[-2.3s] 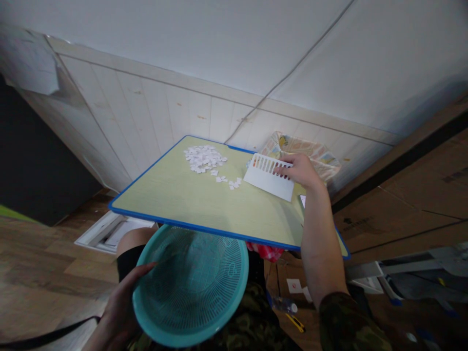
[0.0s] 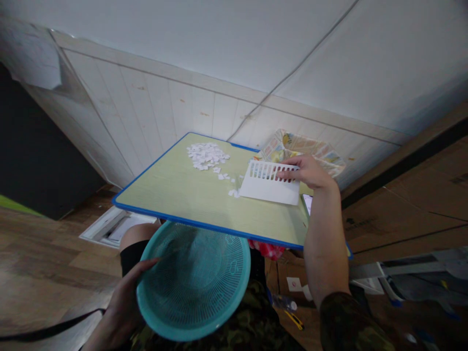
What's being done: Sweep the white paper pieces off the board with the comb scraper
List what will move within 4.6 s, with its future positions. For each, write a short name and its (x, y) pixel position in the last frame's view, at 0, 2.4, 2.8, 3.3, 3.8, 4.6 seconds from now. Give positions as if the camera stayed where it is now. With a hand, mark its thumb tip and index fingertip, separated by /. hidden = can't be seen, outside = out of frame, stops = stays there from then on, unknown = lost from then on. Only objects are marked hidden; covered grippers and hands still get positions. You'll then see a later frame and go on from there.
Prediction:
white slotted comb scraper: (271, 182) (259, 175) (261, 177) (261, 178) (259, 176) (257, 176)
right hand: (278, 178)/(275, 172) (266, 172)/(264, 166) (269, 173)/(267, 166) (267, 173)/(266, 167) (267, 171)/(265, 165) (264, 172)/(262, 165)

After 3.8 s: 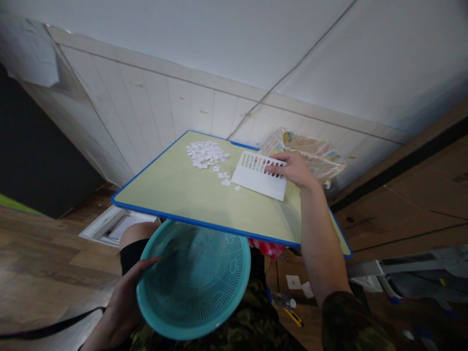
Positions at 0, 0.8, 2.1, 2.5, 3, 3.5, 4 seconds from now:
white slotted comb scraper: (260, 175) (257, 175) (262, 181) (268, 186) (271, 191) (260, 228) (260, 222)
teal plastic colander basket: (194, 278) (194, 277) (193, 276) (196, 277) (204, 277) (211, 273) (209, 274)
left hand: (163, 262)/(165, 261) (163, 260)/(166, 260) (163, 260)/(168, 257) (166, 260)/(170, 258) (173, 261)/(176, 260) (178, 260)/(185, 256) (177, 260)/(183, 258)
right hand: (268, 170)/(265, 164) (264, 170)/(262, 164) (268, 176)/(266, 170) (276, 182)/(274, 175) (284, 191)/(283, 183) (281, 236)/(266, 225) (278, 225)/(268, 217)

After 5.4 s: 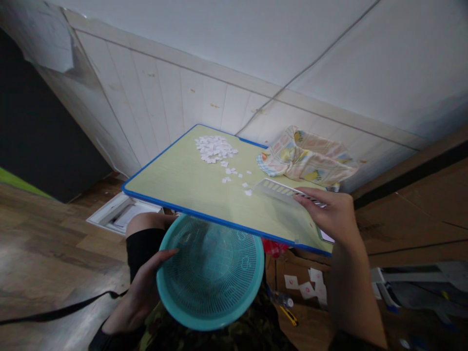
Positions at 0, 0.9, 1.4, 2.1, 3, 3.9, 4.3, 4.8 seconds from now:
white slotted comb scraper: (287, 195) (267, 205) (270, 211) (261, 229) (285, 187) (256, 180) (253, 174) (263, 184)
small cluster of white paper pieces: (236, 178) (236, 178) (236, 178) (236, 178) (236, 178) (228, 172) (233, 174) (233, 174)
right hand: (299, 199)/(296, 192) (283, 210)/(274, 206) (285, 215)/(277, 210) (285, 229)/(278, 225) (296, 192)/(291, 185) (269, 182)/(263, 177) (268, 179)/(261, 174) (277, 186)/(270, 180)

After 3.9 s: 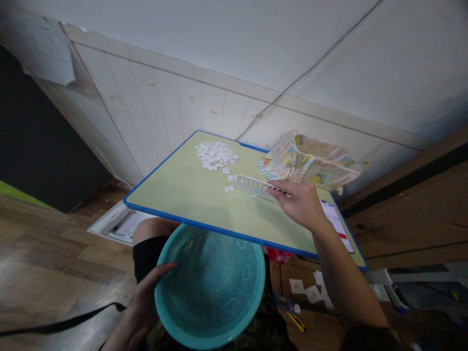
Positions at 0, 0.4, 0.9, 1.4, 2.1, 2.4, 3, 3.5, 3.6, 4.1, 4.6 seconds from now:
white slotted comb scraper: (260, 189) (257, 184) (268, 194) (247, 188) (270, 206) (273, 208) (274, 214) (271, 210) (271, 213) (271, 241) (277, 233)
teal plastic colander basket: (210, 283) (212, 284) (213, 285) (213, 285) (215, 279) (218, 277) (221, 278) stops
left hand: (182, 265)/(186, 260) (184, 266)/(188, 258) (184, 264)/(188, 261) (188, 265)/(190, 257) (184, 262)/(192, 253) (188, 260)/(193, 257) (189, 262)/(195, 258) stops
right hand: (274, 191)/(267, 186) (272, 188)/(265, 183) (282, 196)/(275, 189) (262, 189)/(254, 183) (286, 216)/(279, 209) (288, 218)/(282, 209) (289, 223)/(282, 216) (286, 217)/(279, 210) (286, 223)/(277, 217) (296, 251)/(284, 244) (297, 241)/(288, 235)

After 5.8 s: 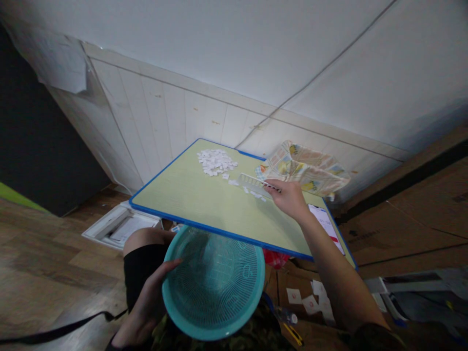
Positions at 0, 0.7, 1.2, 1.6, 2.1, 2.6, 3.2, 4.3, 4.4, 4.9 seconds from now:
white slotted comb scraper: (257, 185) (257, 178) (251, 177) (255, 183) (258, 185) (270, 186) (279, 185) stops
right hand: (269, 187)/(264, 183) (267, 180)/(261, 176) (263, 175)/(255, 173) (267, 181)/(260, 178) (270, 184)/(263, 180) (282, 185)/(276, 180) (288, 185)/(282, 181) (292, 185)/(285, 180) stops

